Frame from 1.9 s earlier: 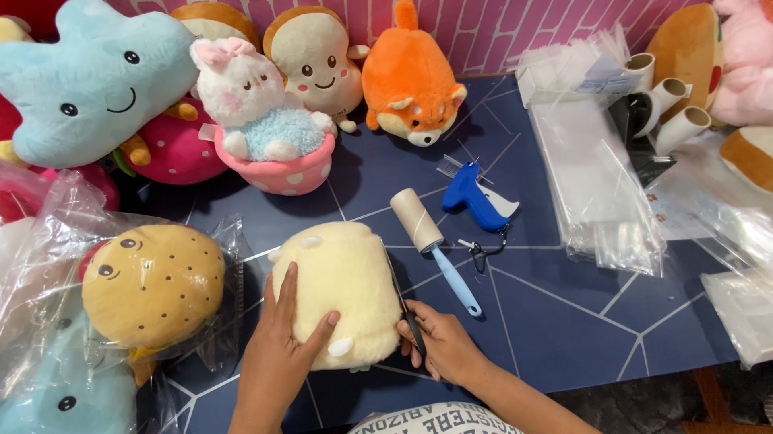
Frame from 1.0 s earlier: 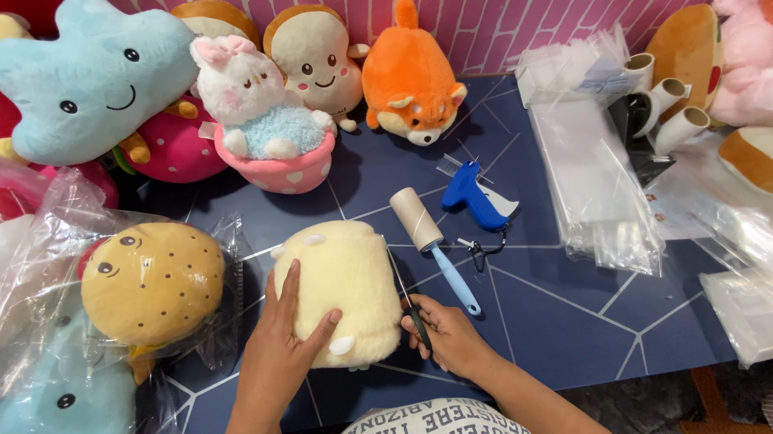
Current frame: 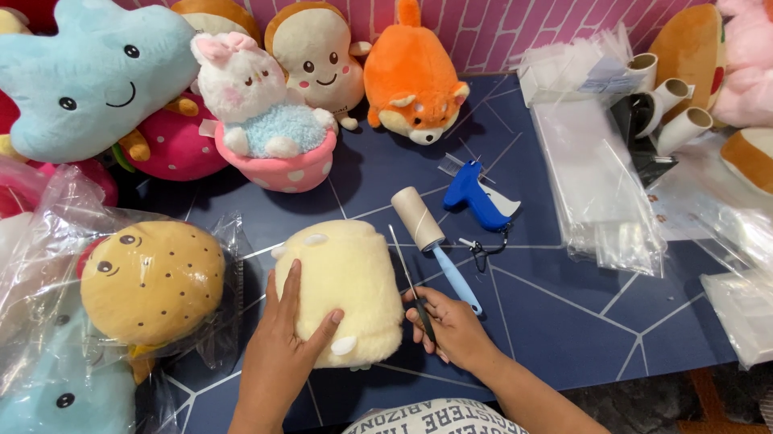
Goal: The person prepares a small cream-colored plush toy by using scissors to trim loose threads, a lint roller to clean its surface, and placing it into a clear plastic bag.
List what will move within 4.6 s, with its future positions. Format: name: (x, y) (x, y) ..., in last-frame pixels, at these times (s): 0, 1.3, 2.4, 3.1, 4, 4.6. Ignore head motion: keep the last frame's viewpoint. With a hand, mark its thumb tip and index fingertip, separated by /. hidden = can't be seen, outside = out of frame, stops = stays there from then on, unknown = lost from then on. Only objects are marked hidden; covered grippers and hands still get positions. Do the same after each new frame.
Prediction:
cream plush toy: (338, 293) (339, 287) (304, 318) (308, 315) (314, 292) (371, 292)
black-handled scissors: (415, 297) (443, 314) (573, 260) (592, 279) (555, 282) (474, 284)
left hand: (337, 313)/(295, 259) (341, 306)/(299, 257) (262, 330)/(230, 286) (272, 330)/(245, 285) (280, 308)/(257, 265) (388, 345)/(335, 262)
right hand: (408, 313)/(401, 301) (442, 343)/(426, 309) (553, 287)/(544, 257) (573, 302)/(565, 270) (540, 302)/(542, 264) (462, 313)/(462, 268)

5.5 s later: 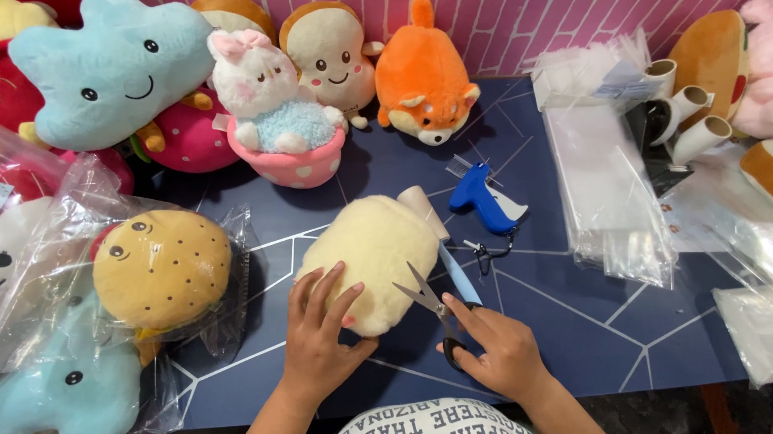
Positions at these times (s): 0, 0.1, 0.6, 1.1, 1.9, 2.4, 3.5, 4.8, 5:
cream plush toy: (367, 264) (370, 264) (372, 263) (381, 274) (392, 280) (393, 279) (388, 279) (372, 269) (371, 266)
black-handled scissors: (441, 312) (443, 312) (442, 310) (467, 297) (464, 295) (465, 300) (490, 266) (546, 269) (546, 269)
left hand: (366, 325)/(359, 289) (369, 322)/(369, 295) (369, 322)/(377, 300) (386, 330)/(398, 329) (411, 352)/(417, 349) (413, 354)/(417, 346) (399, 348)/(409, 349) (357, 267)/(319, 222) (356, 265)/(321, 221)
right hand: (442, 344)/(449, 298) (445, 344)/(448, 300) (451, 335)/(448, 302) (469, 332)/(471, 288) (475, 323)/(470, 289) (468, 336)/(471, 290) (494, 300)/(494, 257) (337, 233)/(329, 227) (345, 190)/(347, 176)

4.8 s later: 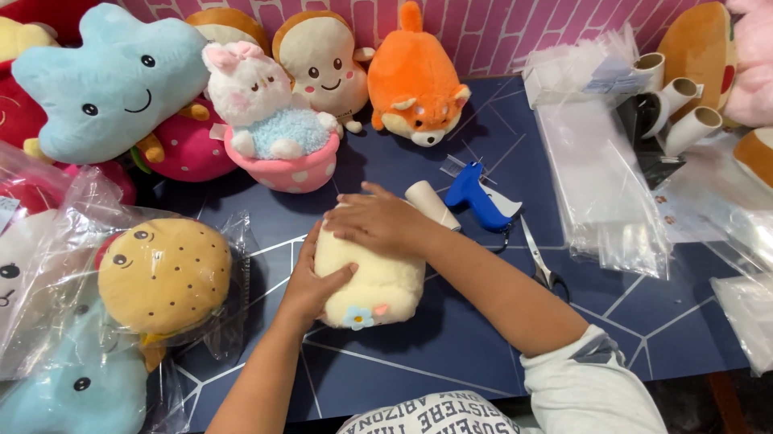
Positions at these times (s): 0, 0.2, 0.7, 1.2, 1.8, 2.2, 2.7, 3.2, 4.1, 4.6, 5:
cream plush toy: (370, 268) (368, 265) (363, 258) (364, 262) (354, 258) (359, 261) (367, 276) (368, 283) (360, 270) (355, 266) (361, 260)
left hand: (354, 266)/(316, 223) (354, 264)/(318, 222) (341, 257)/(314, 217) (345, 266)/(317, 222) (359, 315)/(314, 246) (302, 269)/(315, 257) (349, 264)/(333, 240) (363, 268)/(338, 267) (328, 252)/(322, 235) (366, 304)/(319, 230) (326, 250)/(318, 218)
right hand: (334, 233)/(326, 228) (340, 191)/(342, 177) (355, 290)/(334, 258) (377, 222)/(374, 198) (354, 284)/(374, 211) (392, 214)/(390, 196) (378, 236)/(386, 209) (360, 268)/(376, 202) (369, 237)/(364, 209) (361, 286)/(373, 211) (391, 214)/(375, 197)

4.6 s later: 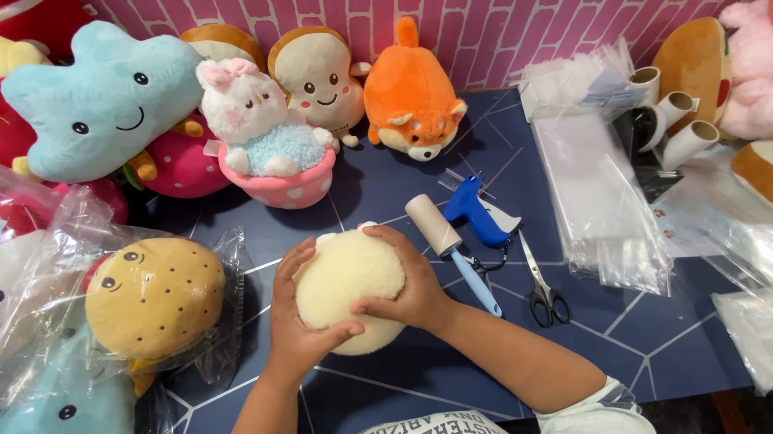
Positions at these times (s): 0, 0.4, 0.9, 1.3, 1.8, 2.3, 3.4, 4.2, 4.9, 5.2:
cream plush toy: (350, 291) (356, 283) (351, 283) (353, 279) (355, 287) (357, 287) (333, 254) (345, 264) stops
lint roller with light blue handle: (451, 250) (451, 250) (451, 250) (451, 250) (451, 250) (451, 250) (451, 250) (451, 250) (454, 254) (414, 290)
left hand: (361, 330)/(313, 254) (320, 273)/(313, 239) (337, 337)/(305, 243) (325, 285)/(314, 249) (322, 311)/(294, 234) (334, 284)/(314, 236) (312, 258)/(266, 228) (331, 258)/(321, 222) (362, 270)/(319, 213) (346, 273)/(324, 211)
right hand: (356, 311)/(368, 233) (387, 235)/(371, 217) (376, 307)/(363, 212) (374, 261)/(359, 209) (360, 298)/(378, 196) (381, 283)/(366, 217) (339, 305)/(368, 215) (346, 264)/(326, 245) (463, 279)/(470, 269) (427, 311)/(427, 285)

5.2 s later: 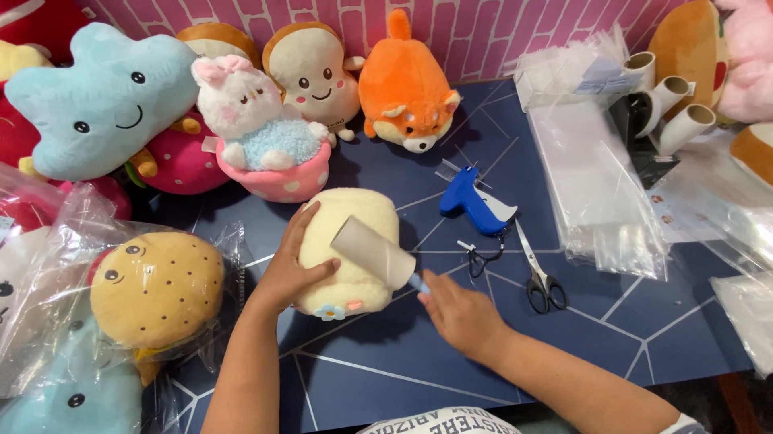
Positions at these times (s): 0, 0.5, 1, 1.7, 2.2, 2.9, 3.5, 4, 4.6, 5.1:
cream plush toy: (345, 252) (347, 254) (354, 257) (347, 249) (362, 250) (350, 247) (361, 256) (350, 261) (345, 259) (342, 250)
lint roller with light blue handle: (402, 272) (418, 234) (390, 301) (402, 284) (430, 234) (431, 244) (412, 272) (430, 244) (425, 241) (394, 304)
left hand: (341, 262)/(318, 202) (329, 267)/(323, 209) (346, 277)/(320, 202) (334, 292)/(289, 232) (357, 308)/(318, 239) (359, 289)/(291, 247) (358, 302)/(335, 276) (383, 353)/(343, 298) (346, 301)/(287, 256) (354, 305)/(311, 274)
right hand: (422, 298)/(422, 273) (428, 261)/(433, 242) (410, 317)/(410, 295) (422, 300)/(419, 278) (440, 258)/(443, 244) (437, 263)/(442, 245) (429, 294)/(429, 272) (443, 270)/(442, 251) (435, 270)/(435, 248) (414, 319)/(411, 299)

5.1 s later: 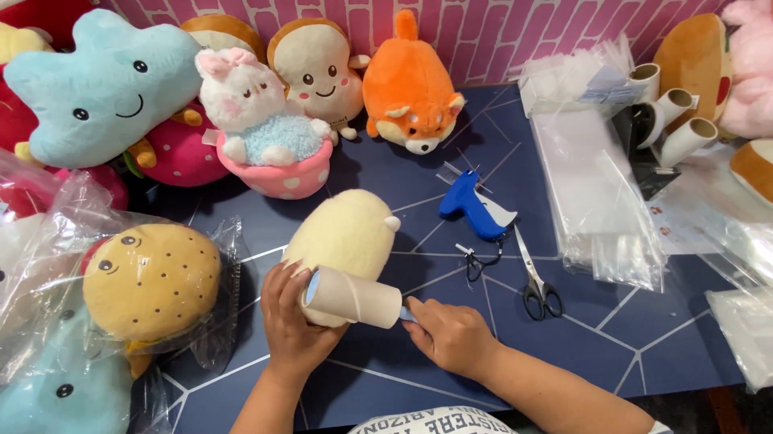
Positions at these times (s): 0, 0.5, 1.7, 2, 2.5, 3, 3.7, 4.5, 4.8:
cream plush toy: (339, 251) (342, 266) (357, 271) (357, 271) (346, 261) stops
lint roller with light blue handle: (391, 310) (424, 249) (406, 287) (400, 299) (419, 249) (442, 233) (424, 254) (436, 237) (506, 194)
left hand: (350, 307)/(308, 274) (325, 312)/(355, 296) (352, 326)/(314, 266) (353, 325)/(307, 257) (358, 306)/(319, 255) (337, 283)/(313, 247) (361, 263)/(328, 217) (329, 260)/(309, 224) (309, 253)/(276, 220)
right hand: (410, 323)/(407, 303) (437, 273)/(439, 258) (428, 297)/(427, 278) (418, 310)/(415, 296) (431, 271)/(435, 252) (454, 247)/(443, 262) (434, 269)/(431, 260) (450, 253)/(441, 253) (504, 216)/(518, 202)

